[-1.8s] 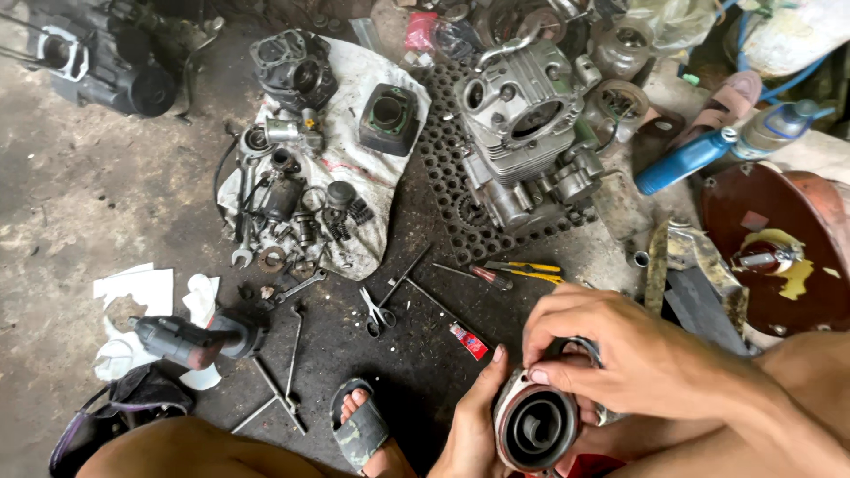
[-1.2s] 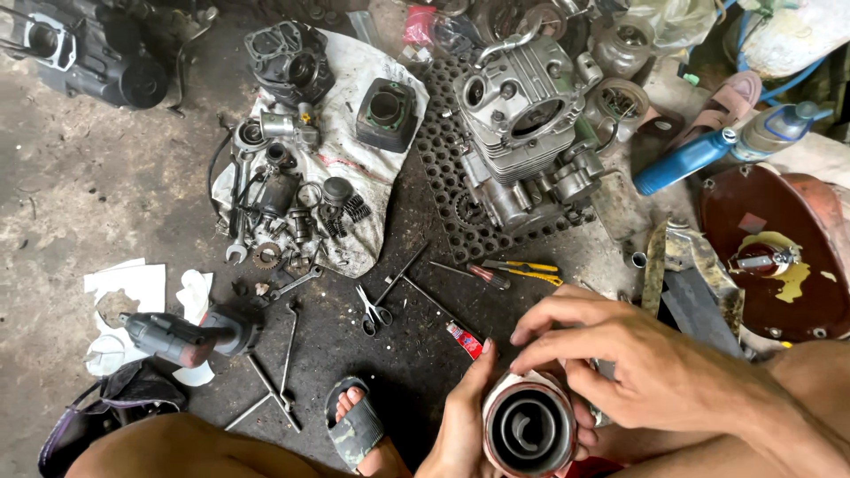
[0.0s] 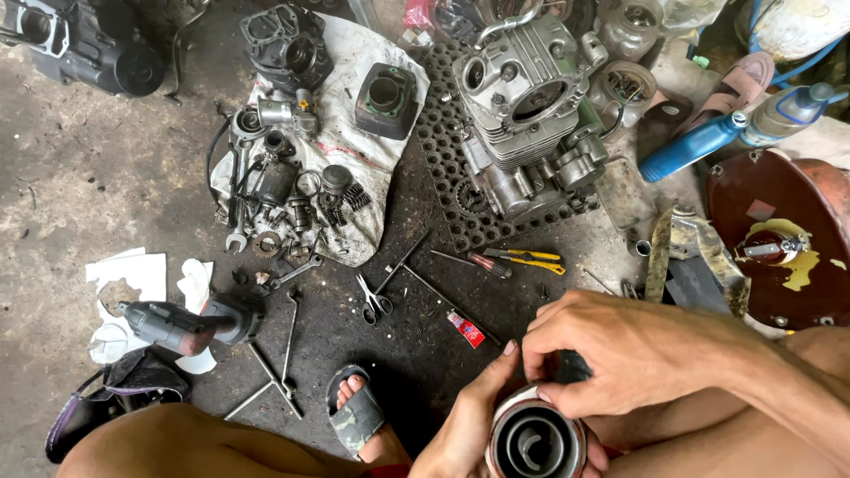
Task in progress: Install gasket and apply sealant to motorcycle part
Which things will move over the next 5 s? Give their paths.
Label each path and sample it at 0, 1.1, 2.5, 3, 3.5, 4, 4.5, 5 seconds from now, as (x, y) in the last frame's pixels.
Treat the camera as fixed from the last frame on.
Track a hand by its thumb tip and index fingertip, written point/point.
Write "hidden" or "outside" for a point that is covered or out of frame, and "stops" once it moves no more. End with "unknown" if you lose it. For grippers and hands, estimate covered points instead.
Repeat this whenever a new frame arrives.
round metal cover with gasket: (534, 442) (534, 406) (471, 332) (468, 335) (468, 342) (460, 342) (461, 344) (453, 356)
small dark scrap: (570, 365) (583, 341) (558, 386) (567, 384) (560, 389) hidden hidden hidden
left hand: (516, 340)/(593, 455) (508, 399)/(510, 385) (467, 346)/(449, 297) (464, 372)/(421, 302) (462, 384)/(414, 308) (415, 368)/(412, 302) (404, 356)/(439, 294) (398, 374)/(422, 300)
right hand: (544, 393)/(548, 395) (540, 363)/(550, 355) (497, 369)/(480, 339) (502, 373)/(498, 360) (496, 379)/(503, 369) (496, 381)/(506, 360) (496, 391)/(513, 364) (495, 405)/(502, 369)

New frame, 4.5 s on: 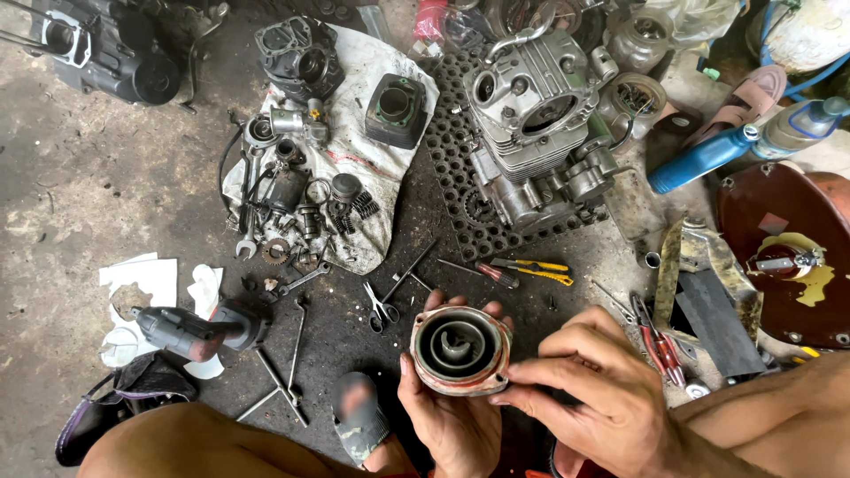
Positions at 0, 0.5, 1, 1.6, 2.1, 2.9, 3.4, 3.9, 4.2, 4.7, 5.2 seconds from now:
round metal cover with gasket: (460, 349) (451, 362) (443, 365) (440, 373) (357, 364) (357, 366) (354, 368) (387, 359) (393, 358) stops
red sealant tube: (467, 336) (467, 336) (467, 336) (467, 336) (467, 336) (455, 355) (429, 363) (443, 361) (451, 376) (458, 384) (432, 406)
small dark scrap: hidden hidden (594, 368) (570, 383) (491, 406) (491, 406) (491, 406) (491, 406) hidden hidden hidden
left hand: (403, 361)/(438, 300) (396, 379)/(421, 305) (387, 362)/(430, 297) (379, 371)/(427, 309) (304, 368)/(346, 312) (308, 372)/(344, 318) (303, 371)/(344, 316) (342, 356)/(378, 311) (348, 353)/(387, 310) stops
right hand: (493, 397)/(510, 371) (492, 411)/(499, 375) (498, 423)/(518, 348) (525, 420)/(504, 368) (475, 334)/(457, 302) (467, 348)/(449, 332) (454, 352)/(446, 308) (460, 355)/(477, 299) (463, 369)/(479, 322) (468, 379)/(483, 336) (454, 390)/(445, 333)

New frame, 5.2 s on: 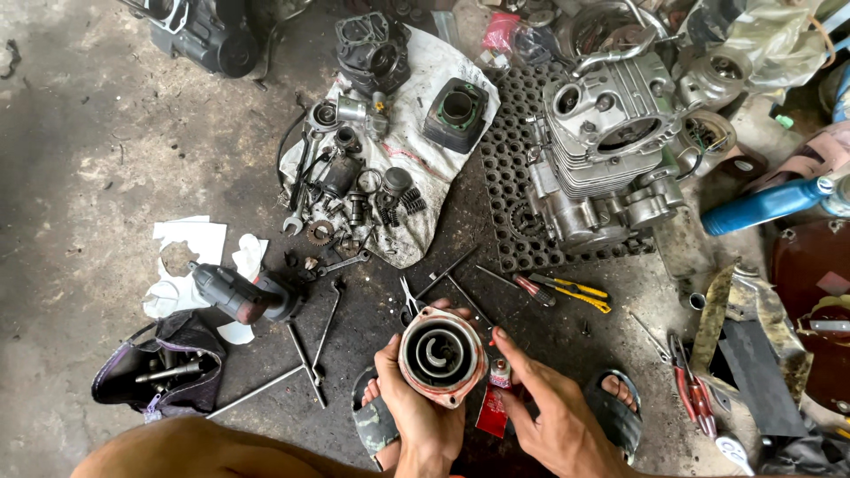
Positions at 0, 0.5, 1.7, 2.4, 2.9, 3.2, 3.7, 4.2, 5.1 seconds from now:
round metal cover with gasket: (441, 356) (445, 359) (462, 365) (473, 359) (473, 364) (471, 363) (469, 365) stops
red sealant tube: (495, 400) (489, 401) (528, 435) (540, 449) (543, 439) (536, 449) (540, 447) (540, 444) (542, 454)
left hand: (396, 339)/(446, 306) (401, 342)/(449, 311) (414, 349)/(455, 320) (424, 350)/(458, 320) (423, 354)/(456, 325) (422, 360)/(444, 332) (419, 376)/(432, 336) (408, 374)/(428, 328) (412, 385)/(420, 338)
right hand: (498, 393)/(500, 334) (497, 383)/(487, 331) (531, 423)/(501, 355) (547, 433)/(514, 385) (555, 434)/(530, 368) (547, 441)/(520, 391) (554, 434)/(529, 380) (555, 430)/(528, 378) (537, 461)/(527, 389)

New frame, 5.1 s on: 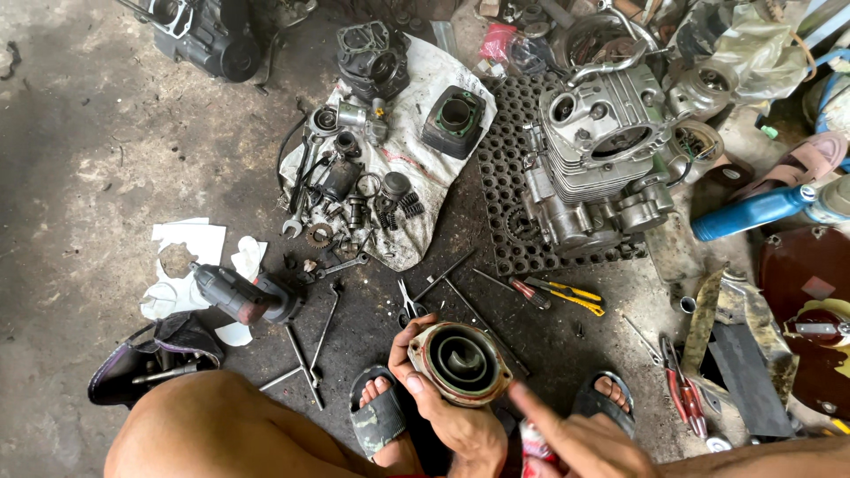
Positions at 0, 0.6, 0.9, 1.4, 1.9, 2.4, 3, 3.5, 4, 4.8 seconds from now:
round metal cover with gasket: (461, 362) (461, 360) (459, 361) (493, 362) (504, 361) (493, 362) (489, 363) (490, 373) stops
red sealant tube: (537, 451) (543, 432) (529, 440) (561, 403) (573, 409) (564, 434) (585, 443) (574, 408) (593, 411) (596, 423)
left hand: (411, 382)/(419, 337) (403, 356)/(432, 318) (401, 362)/(424, 325) (451, 328)/(471, 315) (454, 332)/(493, 307) (434, 319)/(516, 313) (429, 327)/(505, 316) (423, 325)/(492, 327) (431, 328)/(502, 330) (440, 321)/(510, 330)
right hand: (531, 458)/(522, 388) (548, 422)/(533, 358) (536, 440)/(511, 381) (557, 399)/(579, 321) (574, 403)/(609, 318) (574, 453)/(532, 342) (587, 457)/(575, 352) (596, 427)/(548, 351) (617, 435)/(551, 355) (600, 441)/(548, 380)

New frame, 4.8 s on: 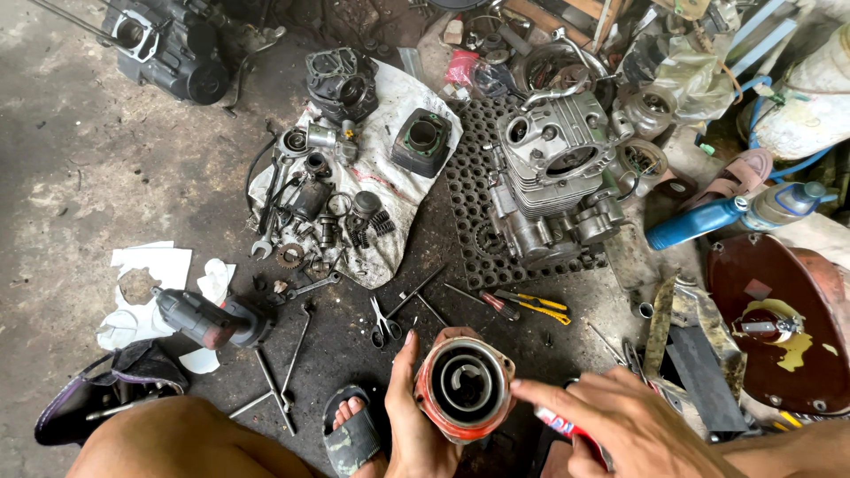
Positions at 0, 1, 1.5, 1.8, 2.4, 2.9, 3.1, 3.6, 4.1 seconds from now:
round metal cover with gasket: (465, 385) (475, 407) (471, 379) (462, 371) (469, 383) (473, 390) (473, 388) (474, 386) (480, 380)
red sealant tube: (563, 428) (581, 434) (615, 392) (610, 396) (570, 408) (552, 435) (561, 416) (563, 422) (568, 425)
left hand: (412, 337)/(479, 342) (440, 347)/(493, 370) (420, 331)/(478, 330) (417, 345)/(474, 333) (419, 331)/(499, 350) (434, 334)/(505, 363) (432, 335)/(504, 367) (431, 334)/(504, 359) (424, 334)/(488, 345)
right hand: (569, 445)/(517, 388) (579, 446)/(525, 402) (611, 386)/(603, 325) (604, 389)/(599, 325) (567, 409)/(554, 342) (546, 408)/(517, 353) (556, 413)/(526, 354) (566, 423)/(518, 367) (580, 431)/(526, 400)

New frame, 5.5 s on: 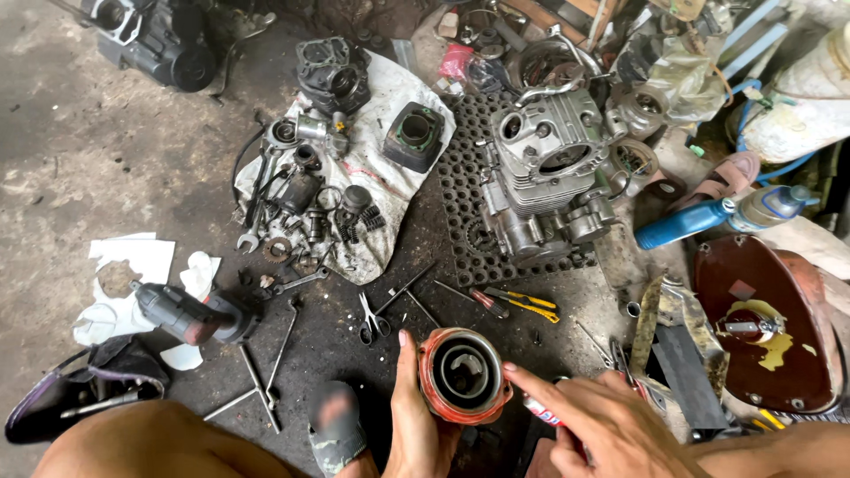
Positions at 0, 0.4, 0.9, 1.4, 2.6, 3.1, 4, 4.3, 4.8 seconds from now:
red sealant tube: (546, 414) (548, 426) (547, 415) (537, 411) (545, 411) (568, 416) (553, 407) (544, 413) (539, 420)
left hand: (407, 331)/(469, 334) (404, 332)/(464, 329) (401, 333)/(461, 324) (403, 335)/(462, 321) (396, 336)/(459, 325) (401, 347)/(460, 334) (385, 332)/(461, 321) (407, 329)/(482, 338) (407, 330)/(479, 337)
right hand: (576, 439)/(514, 374) (567, 439)/(506, 378) (559, 431)/(503, 373) (548, 429)/(496, 375) (570, 443)/(510, 367) (578, 434)/(532, 348) (555, 399)/(572, 317) (551, 402)/(531, 345) (547, 400)/(512, 362)

